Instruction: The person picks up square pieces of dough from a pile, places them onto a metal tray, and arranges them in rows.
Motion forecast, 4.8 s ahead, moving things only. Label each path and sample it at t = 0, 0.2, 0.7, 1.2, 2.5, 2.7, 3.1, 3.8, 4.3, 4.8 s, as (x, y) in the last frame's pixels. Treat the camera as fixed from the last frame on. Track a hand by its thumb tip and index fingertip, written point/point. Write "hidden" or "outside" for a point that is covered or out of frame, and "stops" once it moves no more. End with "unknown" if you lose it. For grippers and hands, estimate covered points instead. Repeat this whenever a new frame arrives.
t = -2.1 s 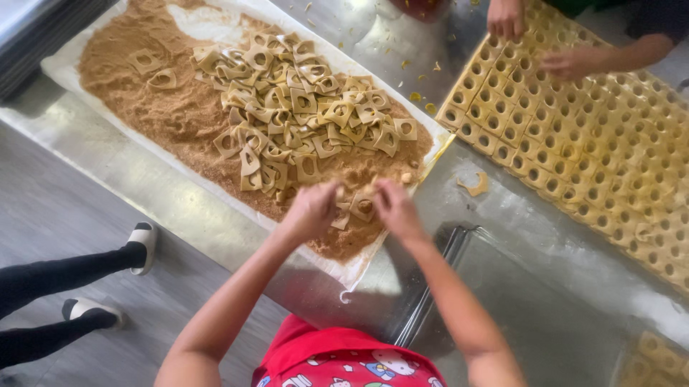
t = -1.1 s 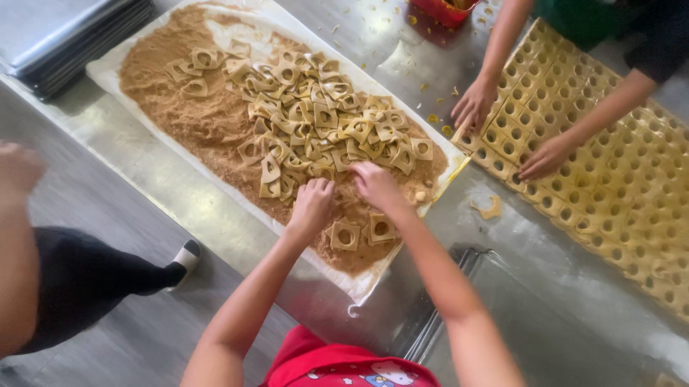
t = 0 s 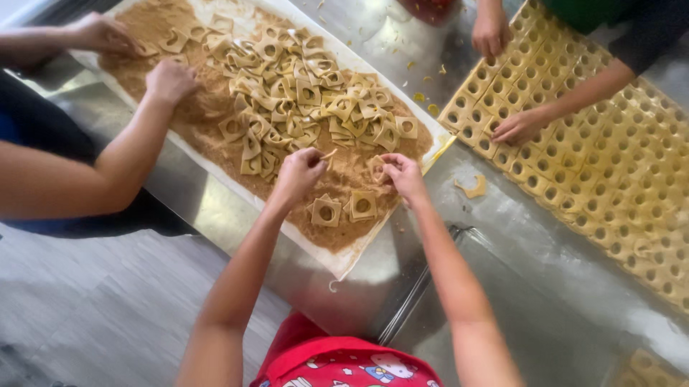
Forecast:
left hand: (324, 166)/(326, 170) (329, 184)/(330, 181) (333, 237)/(331, 220) (330, 207)/(331, 203) (332, 228)/(328, 204) (323, 218)/(319, 202) (328, 191)/(329, 182) (325, 192)/(316, 187) (334, 191)/(329, 175) (340, 168)/(337, 168)
right hand: (384, 165)/(380, 158) (389, 180)/(384, 172) (367, 229)/(359, 219) (364, 157)/(358, 151) (354, 140)/(353, 134) (357, 136)/(356, 123) (368, 168)/(365, 158) (385, 175)/(382, 176) (356, 170)/(354, 171) (354, 175)/(356, 164)

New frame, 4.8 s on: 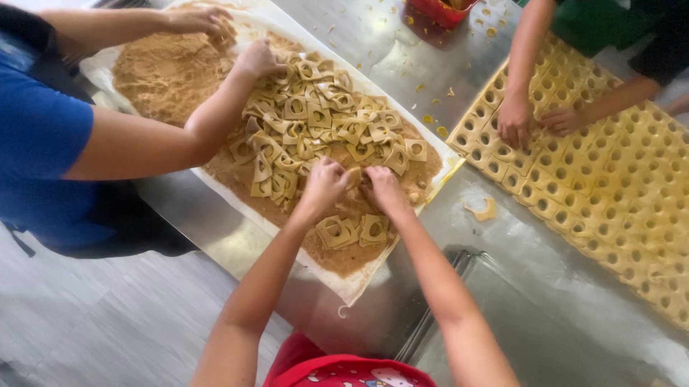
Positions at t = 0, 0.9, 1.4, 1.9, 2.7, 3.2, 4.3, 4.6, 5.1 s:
square dough piece with hole: hidden hidden hidden hidden hidden (423, 262) (534, 320) stops
square dough piece with hole: hidden hidden hidden hidden hidden (515, 308) (532, 314) stops
square dough piece with hole: hidden hidden hidden hidden hidden hidden hidden (465, 334) (458, 351)
square dough piece with hole: hidden hidden hidden hidden hidden hidden hidden (502, 359) (482, 356)
left hand: (348, 177)/(345, 177) (355, 186)/(347, 177) (324, 149)/(324, 140) (330, 245)/(333, 236) (338, 233)/(333, 219) (414, 250)/(416, 235) (490, 311)/(487, 295) (483, 339)/(488, 325) (460, 381)/(473, 378)
right hand: (361, 185)/(364, 174) (388, 173)/(385, 167) (339, 198)/(330, 193) (370, 243)/(365, 226) (372, 223)/(377, 203) (518, 308)/(530, 287) (537, 339)/(548, 326) (522, 365)/(525, 348) outside/(496, 385)

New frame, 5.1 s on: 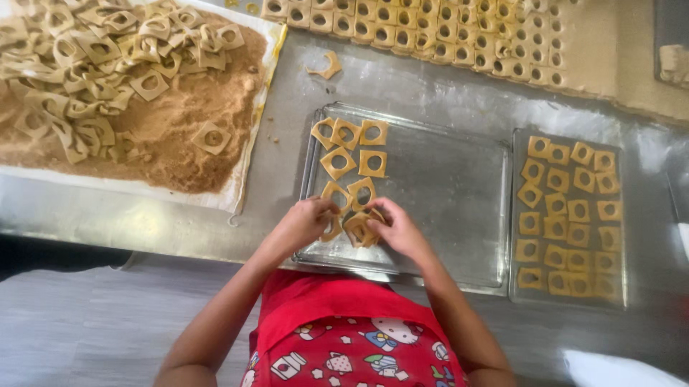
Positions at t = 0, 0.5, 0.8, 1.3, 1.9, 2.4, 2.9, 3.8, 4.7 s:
square dough piece with hole: (325, 131) (325, 131) (335, 131) (349, 130) (356, 128) (357, 132) (345, 125) stops
square dough piece with hole: hidden (383, 229) (413, 155) (398, 146) stops
square dough piece with hole: hidden hidden hidden hidden hidden (395, 187) (402, 187) (397, 169) (397, 169)
left hand: (327, 217)/(337, 209) (324, 238)/(333, 224) (336, 138)/(326, 123) (340, 119)/(344, 109) (403, 150)/(410, 144) (343, 153)/(352, 141) (352, 177)/(354, 164) (326, 211)/(324, 206) (178, 113)/(177, 118)
right hand: (370, 221)/(369, 207) (384, 224)/(382, 212) (414, 154)/(417, 140) (414, 146)/(419, 134) (433, 145)/(434, 136) (429, 156)/(436, 137) (418, 181)/(424, 168) (373, 205)/(380, 192) (218, 105)/(213, 100)

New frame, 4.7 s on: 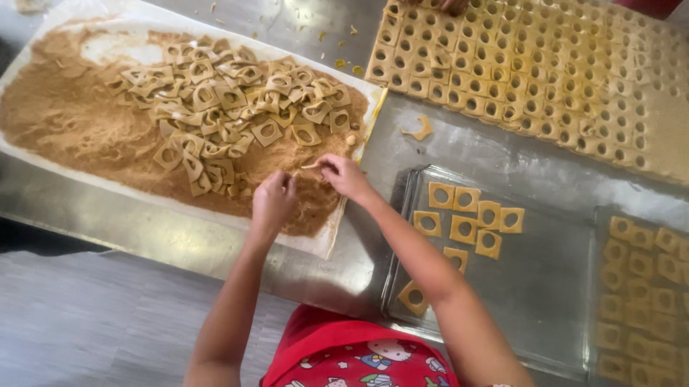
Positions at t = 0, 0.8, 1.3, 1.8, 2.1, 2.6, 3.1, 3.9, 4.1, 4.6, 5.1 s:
square dough piece with hole: (427, 224) (427, 224) (427, 224) (427, 224) (427, 224) (427, 224) (414, 224) (435, 237) stops
square dough piece with hole: (313, 167) (363, 181) (520, 272) (517, 256) (510, 256) stops
square dough piece with hole: hidden (283, 183) (449, 266) (489, 284) (488, 289) (484, 283) stops
left hand: (293, 179)/(291, 183) (276, 172)/(273, 172) (444, 258)/(447, 250) (475, 291)/(481, 282) (473, 300)/(480, 290) (482, 263)/(485, 255) (333, 209)/(335, 207) (272, 149)/(276, 139) (296, 156)/(305, 152) (295, 156)/(296, 154) (260, 168)/(259, 149)
right hand: (323, 171)/(318, 165) (370, 182)/(366, 174) (523, 264)/(516, 256) (522, 246)/(522, 235) (510, 252)/(515, 240) (496, 275)/(497, 264) (420, 226)/(418, 217) (320, 166)/(318, 156) (331, 174)/(330, 161) (326, 175)/(325, 164) (284, 193)/(281, 185)

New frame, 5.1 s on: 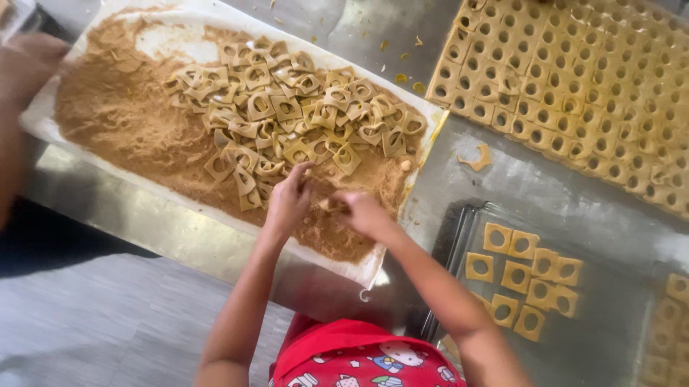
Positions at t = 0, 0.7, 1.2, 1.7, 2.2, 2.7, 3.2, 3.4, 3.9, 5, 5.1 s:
square dough piece with hole: hidden hidden hidden hidden hidden hidden hidden hidden (392, 205) (579, 350) (579, 350)
square dough piece with hole: hidden hidden hidden hidden hidden hidden hidden hidden (360, 202) (521, 360) (525, 361)
left hand: (309, 182)/(310, 163) (340, 187)/(342, 172) (338, 217)/(339, 193) (289, 195)/(276, 174) (301, 192)/(298, 174) (315, 199)/(317, 180) (337, 227)/(339, 205) (319, 208)/(314, 182) (350, 210)/(354, 191) (527, 364)/(530, 345) (529, 364)/(533, 345)
right hand: (330, 209)/(328, 200) (380, 185)/(381, 179) (382, 163)/(383, 160) (343, 189)/(342, 175) (345, 198)/(336, 183) (370, 172)/(369, 164) (333, 174)/(327, 157) (354, 175)/(356, 163) (381, 209)/(385, 195) (577, 372)/(572, 356) (574, 371)/(576, 356)

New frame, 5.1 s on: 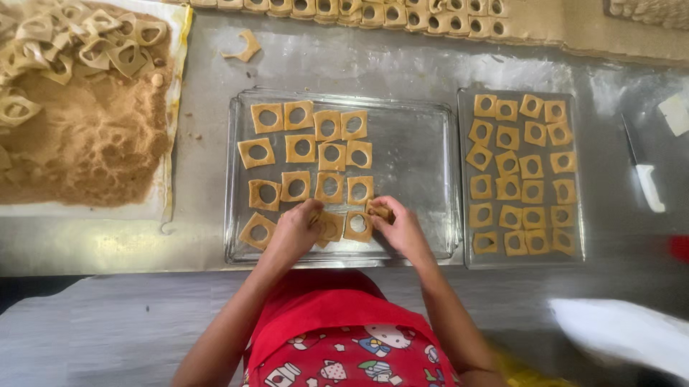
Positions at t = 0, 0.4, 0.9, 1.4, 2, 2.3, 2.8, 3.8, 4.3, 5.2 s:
square dough piece with hole: (379, 211) (425, 221) (430, 228) (430, 228) (424, 234) (425, 239) hidden hidden hidden hidden
square dough piece with hole: hidden hidden hidden (394, 186) (395, 201) stops
square dough piece with hole: hidden hidden (449, 217) (420, 192) (426, 202) stops
left hand: (319, 225)/(321, 206) (344, 217)/(350, 205) (385, 212)/(404, 202) (387, 201)/(398, 194) (389, 243)/(398, 237) (379, 243)/(386, 231) (183, 211)/(186, 200) (2, 150)/outside (101, 166)/(86, 155) (38, 115)/(41, 97)
right hand: (371, 217)/(371, 203) (426, 219)/(423, 207) (449, 214)/(445, 208) (425, 191)/(420, 177) (427, 230)/(425, 220) (414, 214)/(416, 203) (207, 162)/(203, 152) (103, 117)/(94, 103) (122, 150)/(113, 133) (115, 104)/(109, 100)

